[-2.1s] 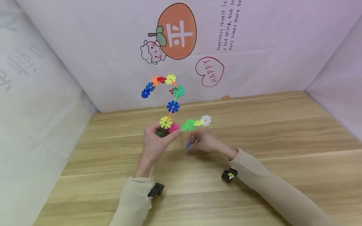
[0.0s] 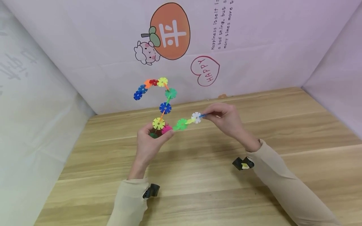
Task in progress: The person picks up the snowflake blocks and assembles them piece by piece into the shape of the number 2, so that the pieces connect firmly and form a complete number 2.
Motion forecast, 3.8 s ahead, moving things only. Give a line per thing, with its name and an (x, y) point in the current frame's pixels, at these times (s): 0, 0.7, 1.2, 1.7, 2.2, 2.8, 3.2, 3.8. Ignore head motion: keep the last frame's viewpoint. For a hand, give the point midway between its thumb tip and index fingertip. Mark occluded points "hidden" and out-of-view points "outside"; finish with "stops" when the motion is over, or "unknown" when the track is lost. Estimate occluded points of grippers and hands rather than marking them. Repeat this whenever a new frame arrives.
multicolored snowflake block number 2: (165, 109) (165, 110) (181, 125) (182, 124) (184, 131) (185, 136) (192, 143) (199, 153)
blue snowflake block: (204, 116) (210, 119) (221, 131) (224, 134) (225, 133) (226, 141) (230, 154) (237, 169)
left hand: (174, 128) (177, 130) (185, 136) (187, 136) (184, 139) (188, 134) (194, 141) (200, 151)
right hand: (206, 116) (211, 121) (221, 135) (219, 138) (220, 139) (221, 145) (223, 157) (229, 172)

